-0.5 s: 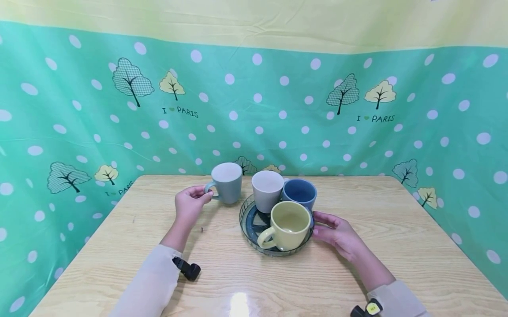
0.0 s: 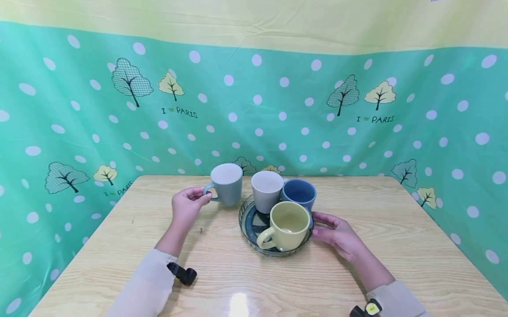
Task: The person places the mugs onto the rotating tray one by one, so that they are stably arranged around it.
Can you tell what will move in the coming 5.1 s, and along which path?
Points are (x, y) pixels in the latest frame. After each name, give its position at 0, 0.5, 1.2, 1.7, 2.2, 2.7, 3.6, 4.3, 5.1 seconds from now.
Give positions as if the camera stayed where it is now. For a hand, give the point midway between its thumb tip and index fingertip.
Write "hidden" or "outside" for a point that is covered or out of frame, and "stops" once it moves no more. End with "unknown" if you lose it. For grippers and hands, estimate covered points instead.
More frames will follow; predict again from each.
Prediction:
grey-green mug with white inside: (227, 184) (226, 187) (225, 189) (226, 192) (229, 194) (236, 199) (249, 206) (254, 210) (256, 217)
left hand: (205, 193) (203, 195) (200, 198) (200, 200) (202, 202) (208, 206) (220, 210) (226, 208) (231, 209)

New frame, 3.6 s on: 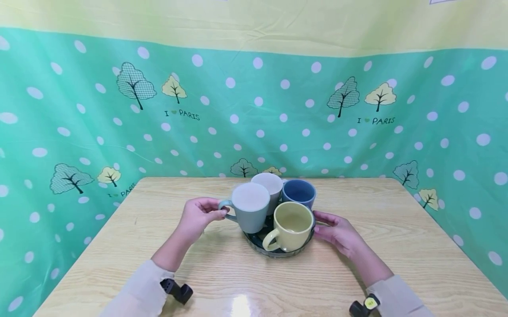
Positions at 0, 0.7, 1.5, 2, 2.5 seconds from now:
grey-green mug with white inside: (250, 207) (255, 211) (257, 217) stops
left hand: (222, 210) (228, 209) (232, 210) (236, 208) (237, 205)

